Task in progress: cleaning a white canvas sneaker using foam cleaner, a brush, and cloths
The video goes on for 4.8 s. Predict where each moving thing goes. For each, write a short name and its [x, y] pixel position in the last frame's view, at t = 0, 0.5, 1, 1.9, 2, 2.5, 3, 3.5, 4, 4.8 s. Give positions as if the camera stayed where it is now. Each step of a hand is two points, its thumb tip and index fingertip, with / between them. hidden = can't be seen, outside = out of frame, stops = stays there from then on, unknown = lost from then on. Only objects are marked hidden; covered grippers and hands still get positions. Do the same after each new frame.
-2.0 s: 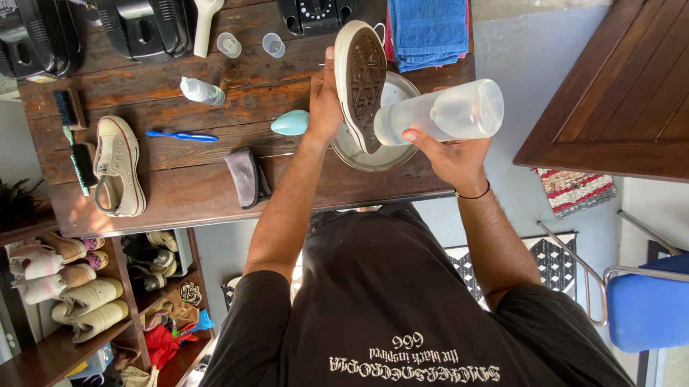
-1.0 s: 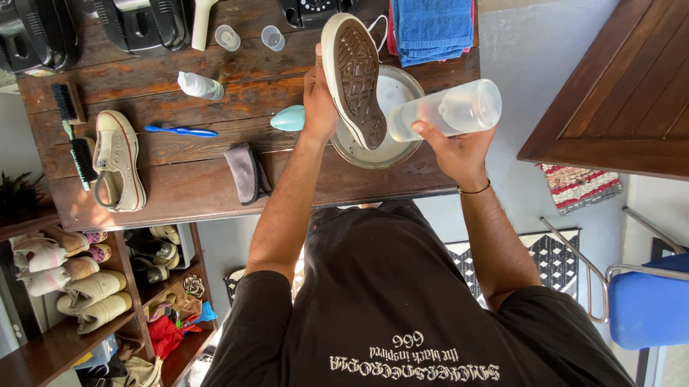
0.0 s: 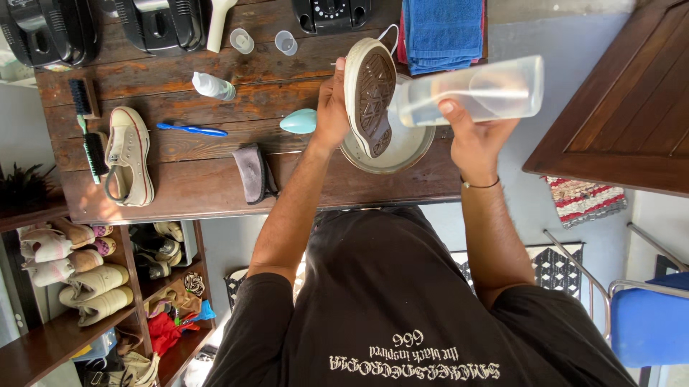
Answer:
white canvas sneaker with brown sole: [370, 97] [387, 104] [377, 95] [366, 106] [364, 108] [339, 134] [321, 148] [328, 120] [310, 117] [183, 159]
large translucent squeeze bottle: [468, 94] [489, 93] [455, 121] [442, 105] [440, 104] [363, 52] [263, 76] [264, 68] stops
left hand: [341, 63]/[349, 103] [362, 69]/[366, 109] [350, 62]/[360, 103] [329, 82]/[359, 112] [326, 85]/[356, 112] [304, 131]/[338, 142] [283, 151]/[318, 143] [292, 117]/[316, 136] [276, 112]/[300, 117] [151, 149]/[184, 140]
right hand: [444, 98]/[485, 76] [474, 99]/[500, 80] [430, 126]/[458, 111] [465, 79]/[444, 87] [458, 76]/[480, 70] [381, 2]/[327, 33] [249, 56]/[259, 84] [372, 53]/[342, 83] [296, 191]/[295, 189] [269, 171]/[271, 165]

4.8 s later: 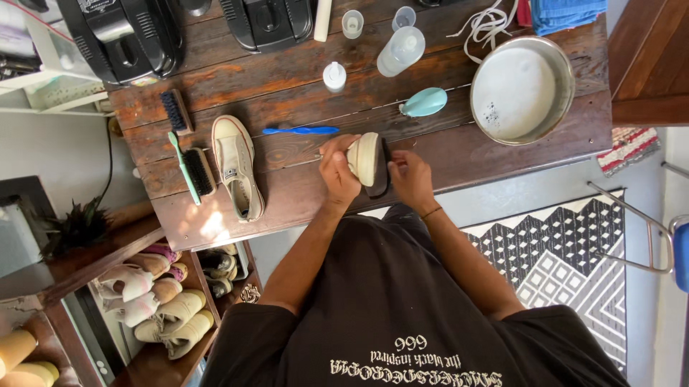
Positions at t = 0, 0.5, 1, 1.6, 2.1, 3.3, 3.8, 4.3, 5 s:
white canvas sneaker with brown sole: [366, 159] [322, 154] [346, 169] [327, 157] [289, 142] [330, 172] [336, 178] stops
gray microfiber cloth: [380, 177] [369, 163] [350, 110] [303, 125] [328, 194] [308, 129] [317, 122] [309, 149] [316, 120]
left hand: [334, 154]/[359, 139] [288, 156]/[309, 146] [303, 147]/[327, 135] [278, 127]/[294, 121] [262, 127]/[275, 120] [286, 131]/[323, 131] [288, 138]/[325, 141] [292, 139]/[318, 167] [299, 132]/[321, 151]
right hand: [391, 163]/[392, 156] [371, 160]/[382, 144] [354, 114]/[353, 85] [304, 160]/[297, 143] [334, 224]/[328, 211] [318, 145]/[300, 106] [323, 148]/[312, 142] [321, 168]/[310, 165] [328, 143]/[314, 139]

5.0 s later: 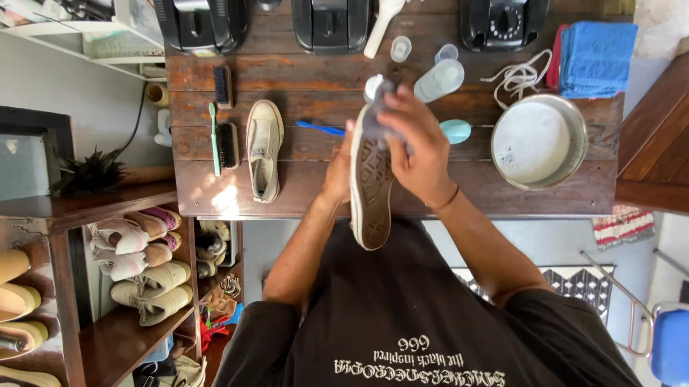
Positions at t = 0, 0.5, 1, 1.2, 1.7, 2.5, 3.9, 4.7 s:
white canvas sneaker with brown sole: [371, 177] [326, 143] [337, 139] [333, 143] [341, 152] [344, 140] [364, 168] [369, 172]
gray microfiber cloth: [380, 113] [365, 210] [361, 206] [410, 203] [403, 168] [372, 173] [369, 84] [352, 154]
left hand: [354, 123]/[360, 151] [320, 100]/[338, 94] [304, 94]/[341, 93] [294, 104]/[330, 99] [299, 111]/[337, 102] [301, 125]/[338, 129] [337, 141]/[349, 166] [340, 138]/[357, 163]
right hand: [383, 137]/[371, 130] [375, 223]/[366, 222] [368, 218]/[355, 206] [414, 192]/[400, 177] [408, 171]/[410, 157] [367, 191]/[383, 153] [376, 87]/[389, 86] [344, 158]/[365, 149]

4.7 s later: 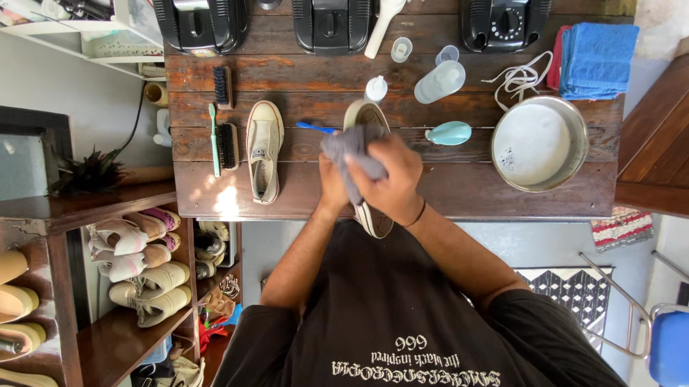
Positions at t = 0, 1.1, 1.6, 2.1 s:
white canvas sneaker with brown sole: [368, 172] [287, 167] [287, 176] [330, 159]
gray microfiber cloth: [353, 154] [387, 161] [358, 172] [406, 171]
left hand: [340, 138]/[356, 163] [234, 140]/[268, 118] [241, 153]/[272, 159] [298, 127]/[320, 148]
right hand: [344, 158]/[365, 149] [421, 147]/[415, 151] [376, 188]/[382, 173] [358, 210]/[365, 163]

